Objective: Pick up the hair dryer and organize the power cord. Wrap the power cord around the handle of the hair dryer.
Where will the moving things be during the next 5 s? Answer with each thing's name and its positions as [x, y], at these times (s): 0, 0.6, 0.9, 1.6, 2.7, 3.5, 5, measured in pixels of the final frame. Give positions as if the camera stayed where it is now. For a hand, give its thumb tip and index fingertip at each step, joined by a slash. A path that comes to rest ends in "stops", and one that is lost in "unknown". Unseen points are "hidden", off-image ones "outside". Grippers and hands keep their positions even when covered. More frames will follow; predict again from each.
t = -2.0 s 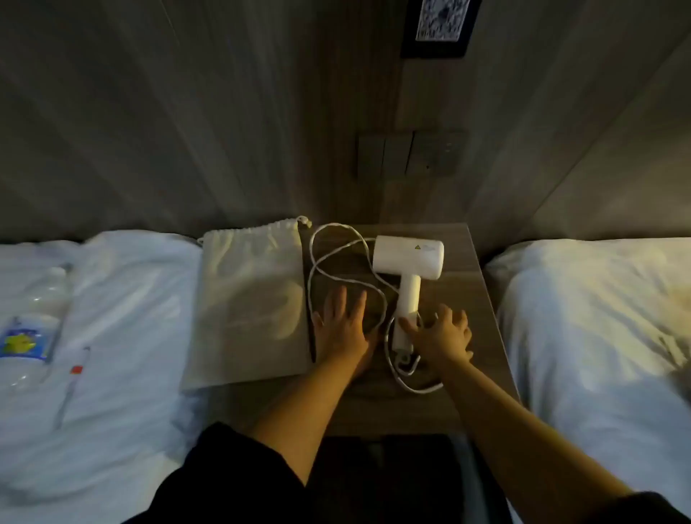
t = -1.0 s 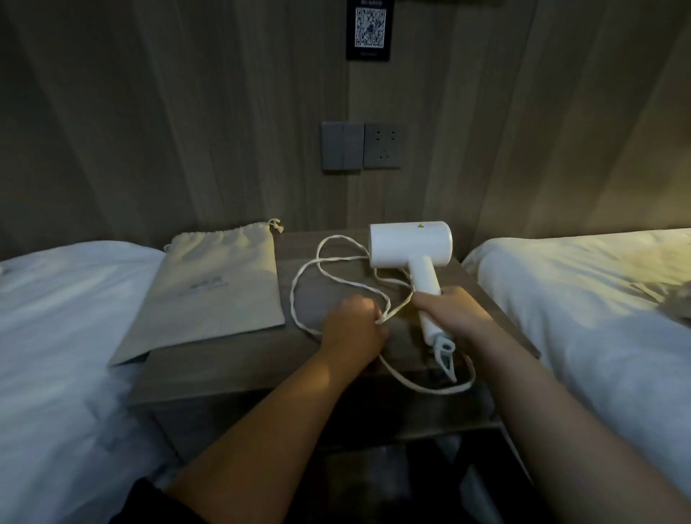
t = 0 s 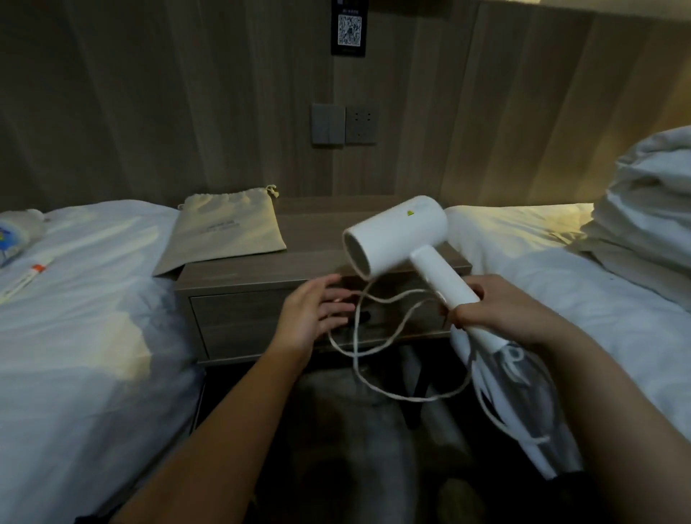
white hair dryer with power cord: [410, 246] [339, 295] [301, 275] [353, 313] [342, 303] [357, 322] [376, 311]
left hand: [325, 279]/[343, 280] [329, 290]/[318, 279] [289, 273]/[282, 277] [360, 322]/[331, 274] [342, 294]/[321, 282] [338, 301]/[322, 309] [345, 303]/[358, 314]
right hand: [447, 317]/[443, 311] [429, 308]/[422, 299] [443, 348]/[426, 320] [468, 324]/[436, 306] [385, 313]/[408, 340] [388, 312]/[396, 345] [451, 298]/[433, 300]

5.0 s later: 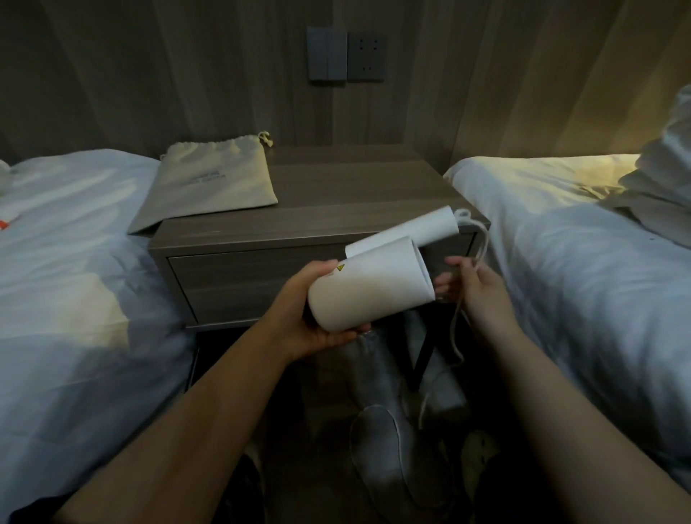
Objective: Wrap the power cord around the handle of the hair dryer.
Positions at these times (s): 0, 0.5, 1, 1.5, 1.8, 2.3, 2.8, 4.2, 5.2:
white hair dryer with power cord: [378, 274] [347, 231] [342, 233] [390, 314] [388, 321] [384, 342] [403, 306] [357, 243] [383, 332]
left hand: [341, 265]/[356, 278] [311, 235]/[326, 242] [335, 246]/[307, 229] [376, 323]/[373, 279] [364, 330]/[369, 286] [355, 339]/[375, 302] [353, 308]/[374, 279] [350, 266]/[322, 230] [356, 335]/[370, 291]
right hand: [465, 260]/[444, 263] [396, 333]/[391, 312] [388, 319]/[376, 320] [404, 296]/[429, 290] [420, 298]/[441, 292] [435, 288]/[449, 282] [434, 269]/[405, 266] [386, 320]/[377, 322] [421, 307]/[436, 303]

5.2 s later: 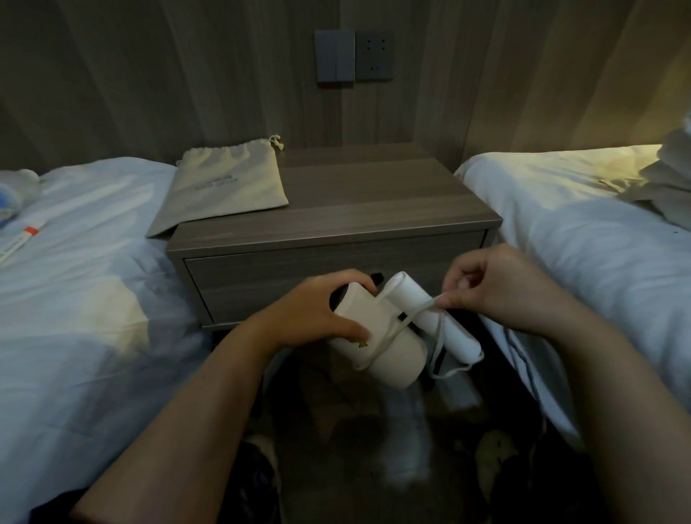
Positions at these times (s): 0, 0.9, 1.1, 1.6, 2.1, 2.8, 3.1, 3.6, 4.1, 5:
white hair dryer with power cord: [393, 330] [401, 316] [401, 293] [393, 261] [397, 284] [405, 284] [403, 279] [388, 261] [348, 238] [390, 307]
left hand: [366, 332]/[379, 289] [353, 308]/[384, 285] [359, 295]/[376, 271] [369, 263]/[365, 262] [351, 248]/[358, 232] [403, 283]/[338, 256] [406, 287]/[341, 244] [396, 274]/[333, 217] [365, 258]/[291, 190] [385, 343]/[392, 247]
right hand: [430, 304]/[445, 300] [445, 264]/[440, 268] [430, 262]/[425, 270] [424, 275]/[396, 260] [432, 261]/[405, 265] [427, 255]/[410, 265] [427, 250]/[406, 259] [446, 242]/[402, 269] [416, 299]/[409, 318] [403, 329]/[435, 313]

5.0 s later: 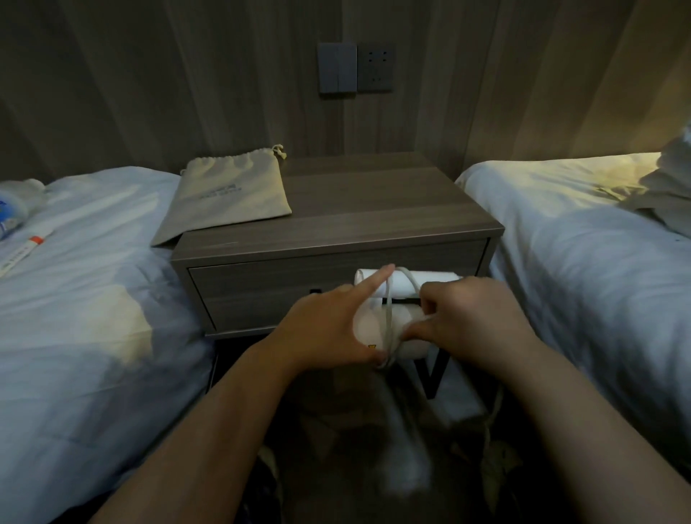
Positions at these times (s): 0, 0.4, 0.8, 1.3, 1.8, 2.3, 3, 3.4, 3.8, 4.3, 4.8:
white hair dryer with power cord: [394, 317] [391, 318] [400, 332] [410, 346] [413, 365] [408, 360] [384, 275] [402, 281] [402, 283] [402, 282] [395, 272]
left hand: [389, 353]/[395, 257] [383, 351]/[393, 257] [390, 366]/[408, 267] [394, 382]/[415, 279] [394, 393]/[434, 310] [394, 371]/[415, 294] [379, 282]/[346, 242] [343, 264]/[343, 235] [350, 270]/[353, 257] [414, 308]/[361, 241] [406, 317]/[365, 240]
right hand: [407, 339]/[439, 323] [433, 347]/[412, 350] [422, 302]/[450, 294] [433, 278]/[439, 275] [417, 296]/[434, 294] [440, 295]/[434, 294] [413, 272]/[390, 284] [423, 263]/[396, 272] [427, 261]/[404, 272] [415, 271]/[399, 281] [403, 269]/[397, 280]

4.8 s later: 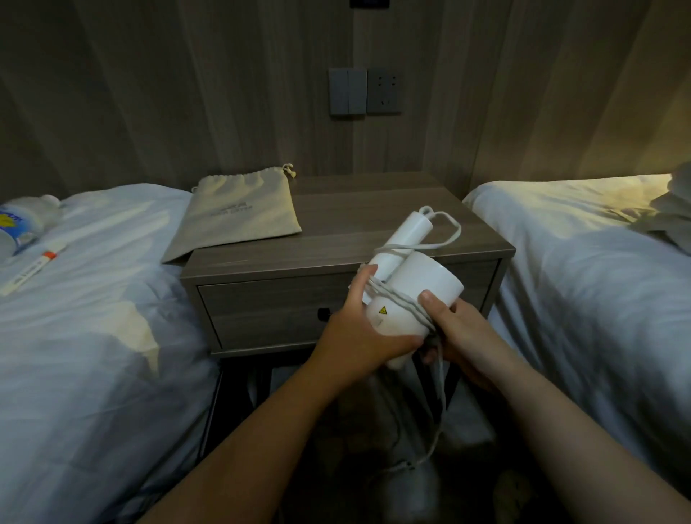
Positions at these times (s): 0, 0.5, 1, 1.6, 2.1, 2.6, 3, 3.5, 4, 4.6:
white hair dryer with power cord: [406, 294] [384, 280] [380, 273] [379, 285] [420, 344] [442, 368] [439, 368] [431, 363] [433, 323] [395, 295]
left hand: [419, 340]/[376, 260] [393, 322]/[355, 247] [394, 326]/[354, 241] [365, 334]/[362, 257] [402, 379]/[429, 304] [409, 406]/[449, 334] [400, 407]/[434, 340] [406, 408]/[428, 325] [424, 370]/[414, 282] [396, 318]/[364, 265]
right hand: [415, 291]/[407, 301] [443, 314]/[434, 319] [413, 332]/[393, 328] [445, 338]/[420, 350] [457, 309]/[465, 307] [456, 302]/[475, 297] [452, 299]/[492, 299] [486, 296]/[504, 301] [459, 332]/[460, 335] [435, 287]/[427, 312]

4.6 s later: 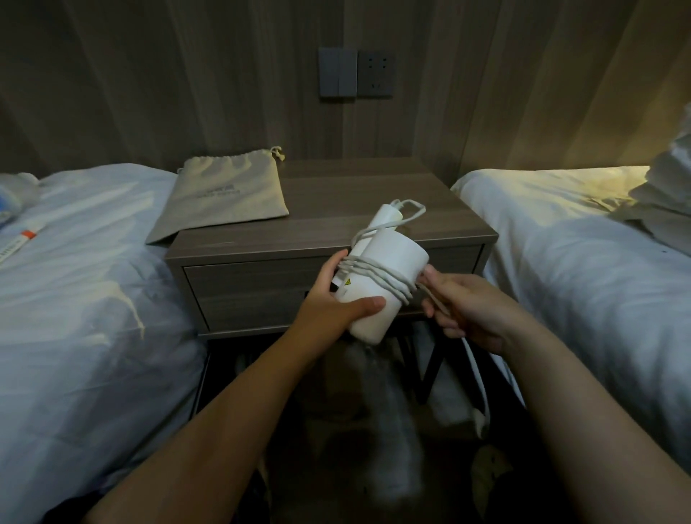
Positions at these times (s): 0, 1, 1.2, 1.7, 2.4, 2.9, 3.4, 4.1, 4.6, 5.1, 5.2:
white hair dryer with power cord: [380, 277] [357, 248] [341, 241] [367, 270] [389, 337] [387, 346] [382, 360] [396, 356] [396, 357] [391, 343] [391, 341]
left hand: [380, 299]/[350, 247] [370, 292]/[321, 216] [357, 284]/[308, 208] [355, 318]/[355, 247] [366, 369]/[390, 293] [368, 380]/[386, 298] [369, 393]/[385, 311] [382, 381]/[400, 305] [381, 381]/[398, 307] [379, 365]/[389, 295] [380, 361]/[389, 295]
right hand: [418, 269]/[410, 294] [414, 295]/[412, 314] [404, 306]/[404, 326] [417, 328]/[400, 328] [430, 281]/[465, 284] [429, 276]/[434, 275] [419, 282]/[421, 276] [416, 300]/[430, 306] [415, 317]/[431, 315] [427, 370]/[401, 284] [423, 375]/[395, 279]

